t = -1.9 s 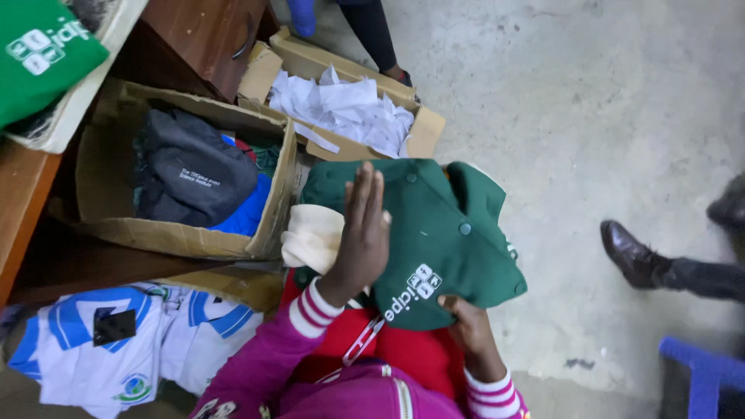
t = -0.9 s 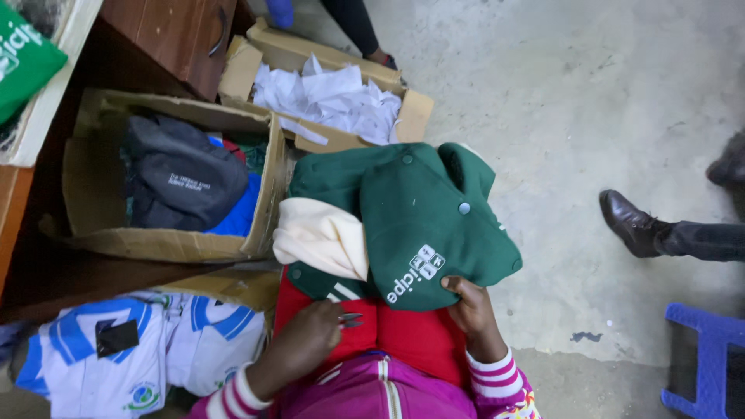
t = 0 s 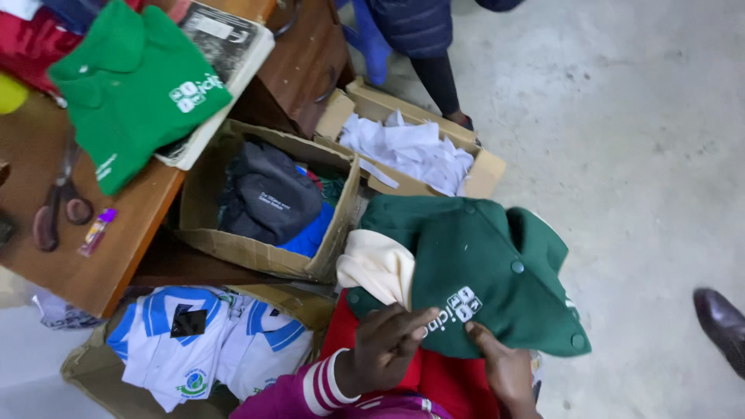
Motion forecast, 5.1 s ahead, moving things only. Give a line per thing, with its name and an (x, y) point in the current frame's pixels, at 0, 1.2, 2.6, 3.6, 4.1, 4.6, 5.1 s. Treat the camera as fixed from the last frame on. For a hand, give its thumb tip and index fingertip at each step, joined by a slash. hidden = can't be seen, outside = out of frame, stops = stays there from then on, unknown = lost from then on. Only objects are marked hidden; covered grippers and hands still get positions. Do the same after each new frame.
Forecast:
pink thread snips: hidden (428, 336) (431, 335) (436, 331) (438, 286) (448, 336) (442, 334)
left hand: (418, 334)/(436, 317) (432, 340)/(447, 330) (437, 341)/(453, 327) (440, 343)/(452, 321) (433, 299)/(458, 282) (445, 354)/(450, 320) (439, 356)/(443, 322)
right hand: (471, 336)/(473, 325) (478, 369)/(467, 353) (477, 361)/(469, 348) (474, 359)/(469, 346) (467, 360)/(463, 354) (470, 359)/(473, 346) (470, 360)/(474, 358)

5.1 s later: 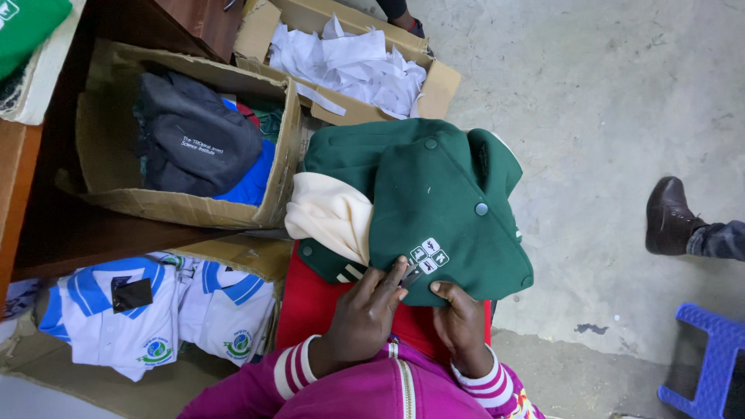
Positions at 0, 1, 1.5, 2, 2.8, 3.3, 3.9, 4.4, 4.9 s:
dark green jacket with cream sleeves: (417, 209) (416, 212) (414, 207) (416, 208) (425, 234) (421, 223) (417, 214) (506, 263) (506, 263)
grey embroidered hoodie: (198, 137) (198, 137) (198, 137) (198, 137) (198, 137) (198, 137) (190, 130) (175, 132) (379, 212)
pink thread snips: (405, 278) (423, 274) (428, 269) (401, 255) (361, 235) hidden hidden hidden hidden
left hand: (404, 299)/(404, 267) (422, 291)/(424, 262) (423, 287)/(429, 259) (384, 212)/(384, 180) (371, 246)/(386, 225) (254, 145)/(260, 143) (207, 138)/(209, 140) (98, 217)/(112, 202) (426, 277)/(446, 267)
right hand: (435, 293)/(439, 291) (431, 293)/(426, 299) (439, 291)/(424, 287) (421, 301)/(437, 265) unknown

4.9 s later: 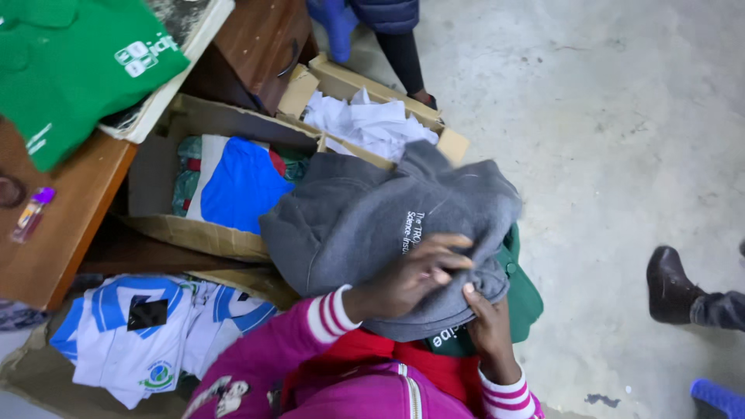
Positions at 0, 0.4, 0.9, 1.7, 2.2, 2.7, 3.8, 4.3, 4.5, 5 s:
pink thread snips: hidden hidden hidden (408, 281) (406, 282) (403, 276) (404, 267) (406, 261) (403, 264) (410, 265)
left hand: (443, 276)/(459, 271) (390, 284)/(407, 268) (394, 323)/(412, 323) (401, 303)/(402, 273) (399, 298)/(402, 274) (401, 291)/(408, 269) (390, 270)/(400, 243) (392, 270)/(402, 246) (395, 281)/(403, 258) (404, 278)/(413, 265)
right hand: (470, 291)/(475, 260) (509, 301)/(519, 276) (473, 277)/(492, 270) (449, 261)/(441, 244) (449, 263)/(440, 243) (449, 259)/(439, 250) (449, 264)/(438, 253) stops

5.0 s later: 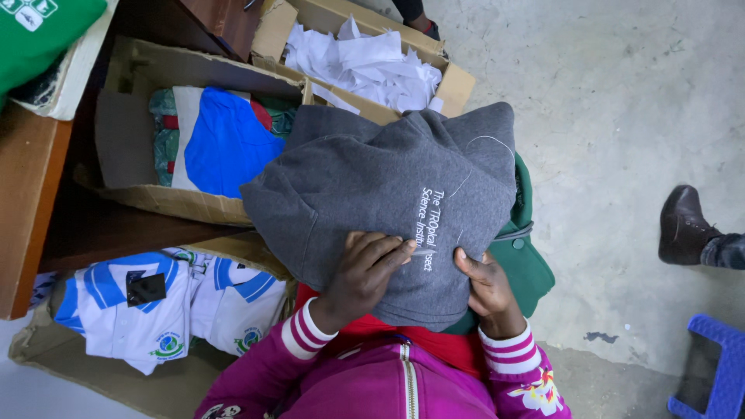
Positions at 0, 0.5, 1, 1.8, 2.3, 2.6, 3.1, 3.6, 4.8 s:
pink thread snips: (413, 250) (413, 246) (423, 263) (402, 234) (408, 233) (400, 231) (410, 226) (423, 231) (427, 219)
left hand: (407, 265)/(417, 251) (404, 260)/(414, 244) (418, 278)/(426, 261) (390, 247)/(400, 226) (395, 244)/(407, 229) (390, 244)/(399, 226) (394, 238)/(406, 218) (408, 242)/(420, 227) (417, 239)/(426, 217)
right hand: (458, 251)/(446, 235) (458, 254)/(447, 232) (457, 227)/(458, 194) (469, 235)/(455, 219) (470, 237)/(456, 220) (469, 240)/(455, 220) (467, 241)/(456, 220) (465, 245)/(463, 215) (463, 253)/(467, 216)

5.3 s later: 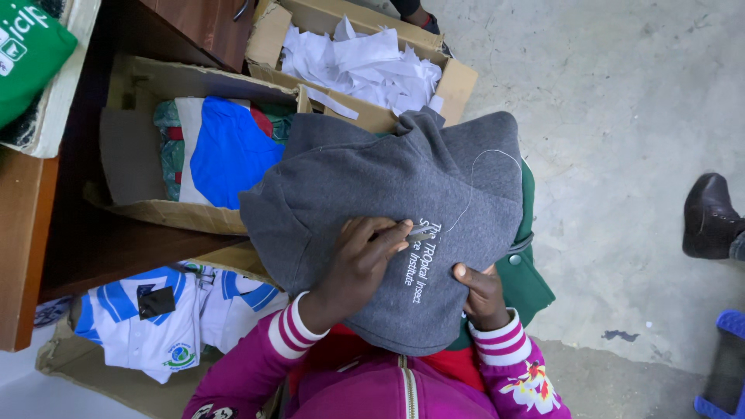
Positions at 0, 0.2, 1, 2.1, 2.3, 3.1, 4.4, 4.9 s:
pink thread snips: (414, 233) (414, 239) (417, 237) (418, 237) (421, 236) (379, 193) outside outside
left hand: (406, 252)/(414, 229) (407, 255)/(413, 234) (410, 252)/(418, 234) (416, 256)/(421, 236) (417, 254)/(421, 238) (387, 221)/(384, 203) (14, 230)/(9, 216) outside
right hand: (458, 269)/(466, 233) (458, 268)/(466, 231) (457, 270)/(464, 234) (452, 273)/(462, 238) (451, 271)/(461, 240) (475, 251)/(464, 232) unknown

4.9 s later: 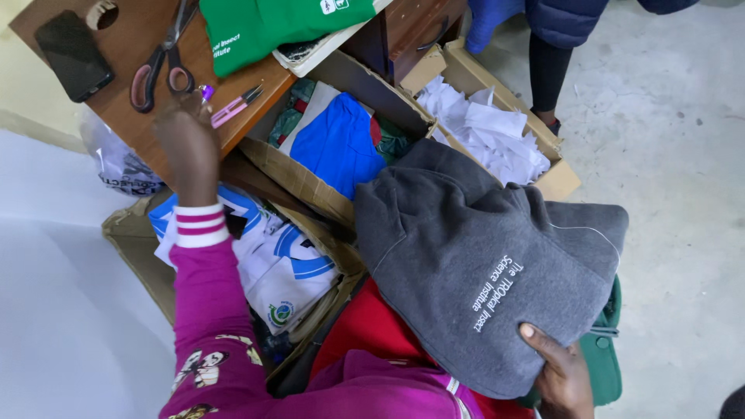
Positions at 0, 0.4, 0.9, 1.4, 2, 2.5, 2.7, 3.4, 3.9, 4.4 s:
purple-topped lighter: (204, 95) (204, 98) (485, 304) (480, 298) (490, 295) (492, 305) (491, 308) (481, 322) (476, 336) (491, 297)
left hand: (205, 113)/(210, 106) (205, 116)/(213, 120) (483, 308)/(488, 328) (486, 283)/(476, 316) (494, 283)/(480, 317) (496, 297)/(473, 322) (491, 299)/(469, 323) (481, 317)/(459, 334) (482, 330)/(455, 343) (490, 287)/(468, 310)
right hand: (528, 335)/(538, 305) (540, 355)/(545, 341) (524, 375)/(532, 348) (503, 377)/(521, 355) (514, 379)/(532, 357) (523, 368)/(547, 332) (525, 367)/(549, 329) (535, 364)/(557, 325) (540, 361)/(564, 328) (537, 367)/(557, 332)

